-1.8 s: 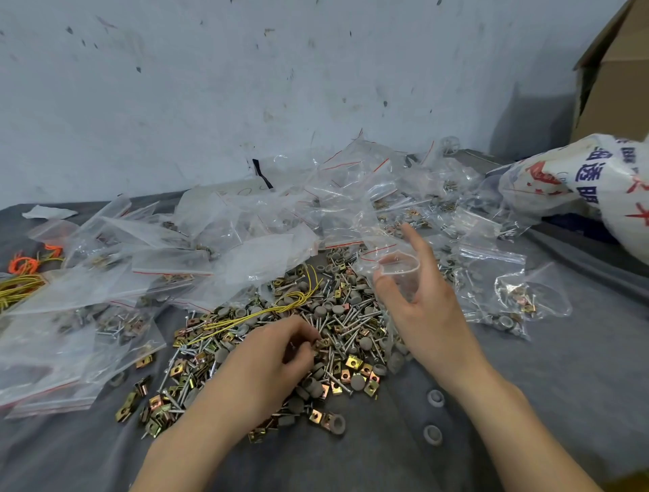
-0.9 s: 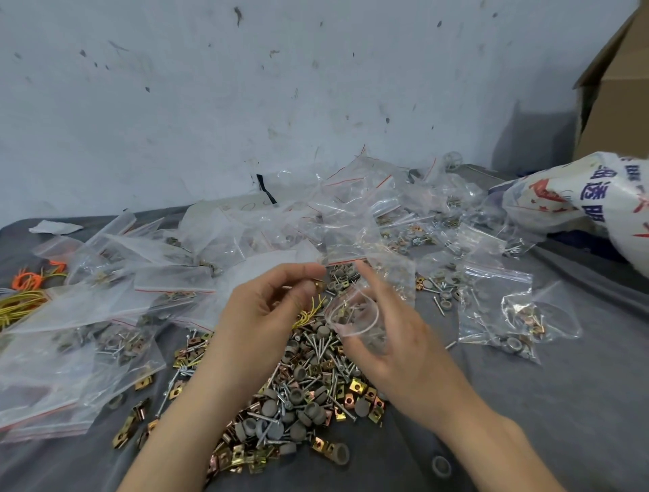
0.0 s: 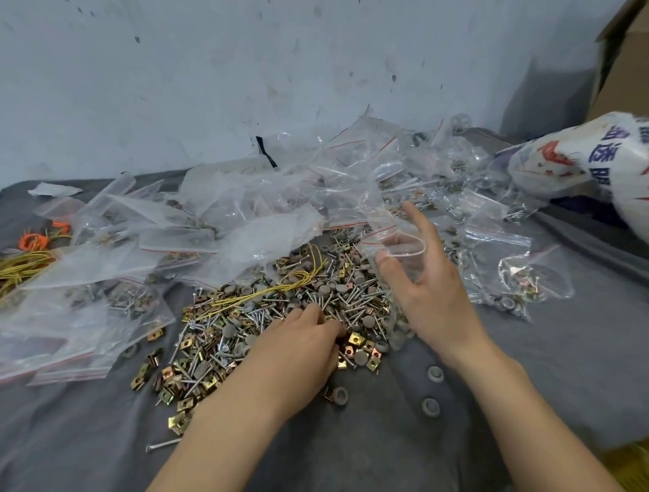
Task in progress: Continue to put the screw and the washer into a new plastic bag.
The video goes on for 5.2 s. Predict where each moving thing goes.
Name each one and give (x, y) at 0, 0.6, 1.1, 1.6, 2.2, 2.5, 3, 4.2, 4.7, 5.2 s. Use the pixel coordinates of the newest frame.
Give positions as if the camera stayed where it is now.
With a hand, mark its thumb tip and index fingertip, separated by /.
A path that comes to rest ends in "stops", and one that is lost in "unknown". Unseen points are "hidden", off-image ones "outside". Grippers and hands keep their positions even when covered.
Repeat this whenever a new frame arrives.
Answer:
clear zip bag with screws and washers: (396, 269) (393, 270) (392, 270) (378, 271) (379, 267) (380, 269) (377, 269) (359, 276) (353, 262) (346, 277)
small metal screw: hidden hidden (337, 317) (325, 251) (364, 232) hidden hidden hidden hidden hidden
left hand: (339, 337)/(350, 319) (365, 359)/(354, 343) (343, 320)/(350, 321) (318, 255)/(327, 243) (359, 233)/(368, 222) (333, 268)/(342, 268) (364, 352)/(358, 329) (337, 216)/(347, 204) (348, 261)/(352, 259) (312, 242)/(327, 247)
right hand: (379, 258)/(401, 201) (374, 255)/(400, 201) (372, 252)/(398, 200) (359, 264)/(381, 206) (360, 268)/(375, 208) (361, 263)/(379, 206) (360, 263)/(376, 204) (332, 263)/(353, 200) (328, 263)/(360, 194) (366, 239)/(361, 218)

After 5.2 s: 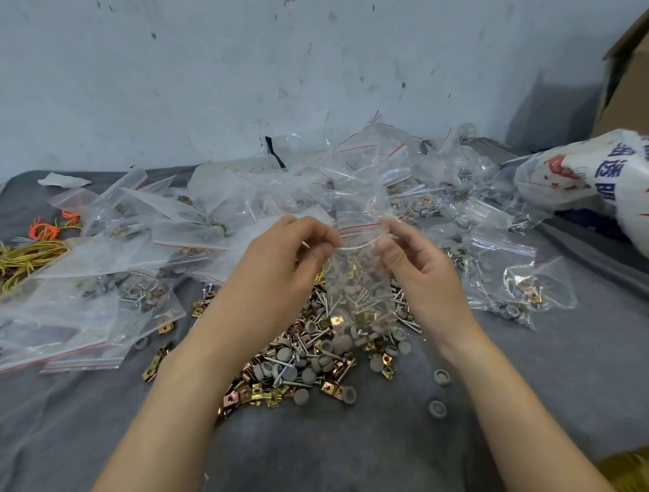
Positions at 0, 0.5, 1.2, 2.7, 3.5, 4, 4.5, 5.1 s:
left hand: (329, 244)/(345, 249) (309, 247)/(311, 229) (330, 245)/(337, 247) (330, 244)/(340, 254) (336, 249)/(346, 237) (335, 249)/(340, 243) stops
right hand: (381, 243)/(375, 222) (396, 233)/(385, 237) (403, 231)/(392, 235) (389, 226)/(389, 205) (346, 238)/(341, 235) (349, 241)/(344, 238) (339, 245)/(336, 242) (345, 246)/(346, 246)

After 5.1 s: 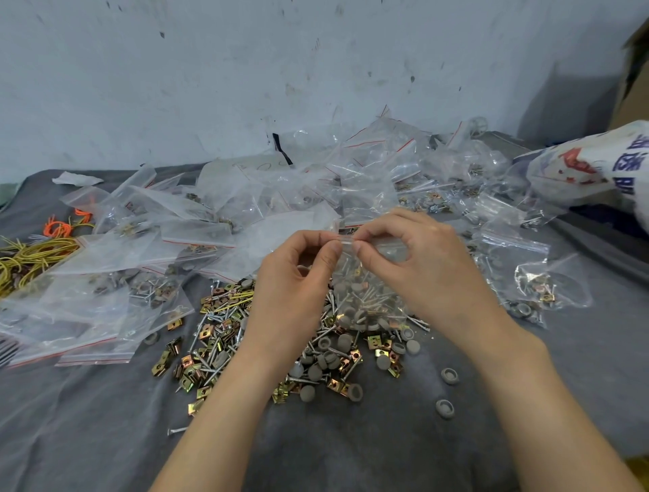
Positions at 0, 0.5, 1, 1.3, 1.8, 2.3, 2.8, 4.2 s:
right hand: (351, 243)/(352, 243) (355, 243)/(355, 243) (352, 246)/(354, 245) (352, 245)/(353, 244) (359, 247)/(362, 247) (368, 245)/(368, 246) (373, 244)/(373, 243) (391, 243)/(389, 240)

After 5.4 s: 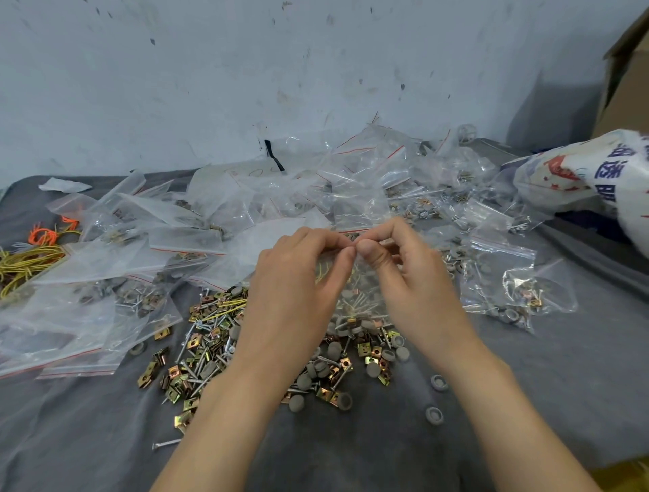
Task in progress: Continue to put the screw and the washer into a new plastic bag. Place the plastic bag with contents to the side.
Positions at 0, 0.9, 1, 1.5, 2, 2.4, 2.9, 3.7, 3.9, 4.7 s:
clear zip bag with screws and washers: (358, 286) (367, 273) (367, 273) (339, 268) (345, 273) (347, 266) (341, 269) (202, 179) hidden hidden
left hand: (357, 251)/(358, 246) (322, 244)/(327, 243) (318, 244)/(326, 240) (321, 237)/(317, 221) (331, 232)/(333, 239) (314, 234)/(307, 240) (307, 235)/(286, 255) (141, 130)/(158, 140) (138, 180)/(124, 188) (268, 164)/(287, 173)
right hand: (356, 238)/(356, 247) (409, 220)/(401, 227) (409, 218)/(400, 224) (353, 213)/(353, 216) (370, 209)/(367, 220) (380, 206)/(377, 219) (375, 208)/(373, 220) (371, 235)/(375, 220) (372, 247)/(380, 233) (397, 232)/(393, 224)

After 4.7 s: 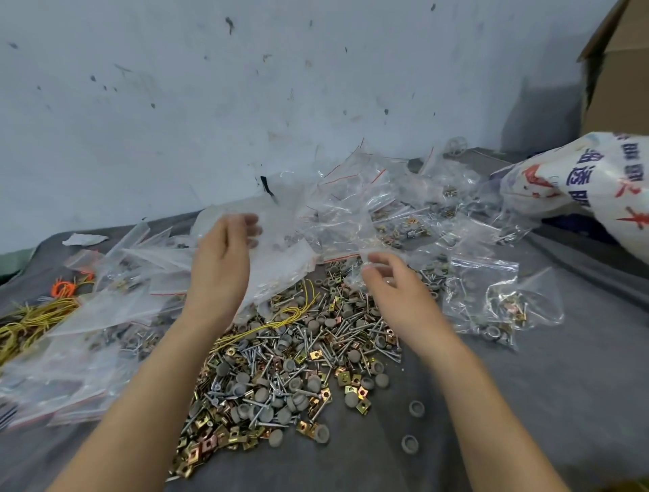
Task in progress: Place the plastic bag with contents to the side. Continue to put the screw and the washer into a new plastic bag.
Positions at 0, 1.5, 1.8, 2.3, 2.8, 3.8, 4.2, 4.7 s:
clear zip bag with red seal line: (272, 218) (280, 309) (280, 316) (288, 313) (295, 313) (311, 337) (323, 355) (329, 340)
left hand: (232, 214)/(255, 217) (262, 307)/(290, 315) (268, 319)/(288, 322) (294, 310)/(296, 321) (301, 313)/(299, 327) (326, 331)/(340, 329) (323, 342)/(320, 333) (330, 337)/(332, 324)
right hand: (363, 261)/(362, 253) (293, 330)/(286, 317) (286, 355)/(282, 314) (281, 342)/(284, 314) (299, 346)/(295, 287) (305, 376)/(300, 284) (307, 388)/(304, 308) (323, 367)/(314, 299)

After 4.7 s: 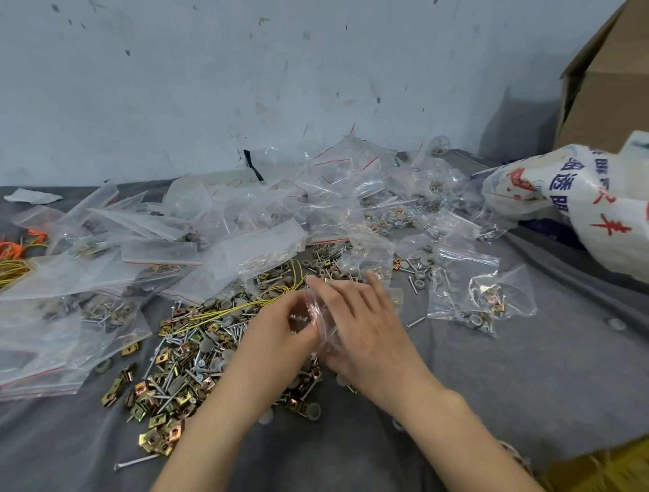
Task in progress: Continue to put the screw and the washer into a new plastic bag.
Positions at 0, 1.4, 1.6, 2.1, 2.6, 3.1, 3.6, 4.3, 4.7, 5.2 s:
clear zip bag with red seal line: (327, 320) (327, 317) (326, 317) (331, 308) (337, 301) (341, 300) (347, 303) (340, 309) (342, 307) (345, 305)
left hand: (329, 316)/(332, 303) (337, 321)/(320, 296) (335, 318)/(321, 299) (272, 328)/(277, 319) (311, 384)/(312, 359) (312, 378)/(316, 357) (272, 337)/(278, 329) (240, 318)/(268, 303) (294, 289)/(299, 286) (279, 280)/(286, 261)
right hand: (316, 347)/(313, 277) (319, 336)/(317, 296) (319, 332)/(318, 296) (317, 313)/(323, 288) (321, 308)/(327, 281) (326, 314)/(334, 279) (333, 312)/(338, 278) (324, 321)/(328, 284) (326, 326)/(330, 277) (329, 322)/(334, 275)

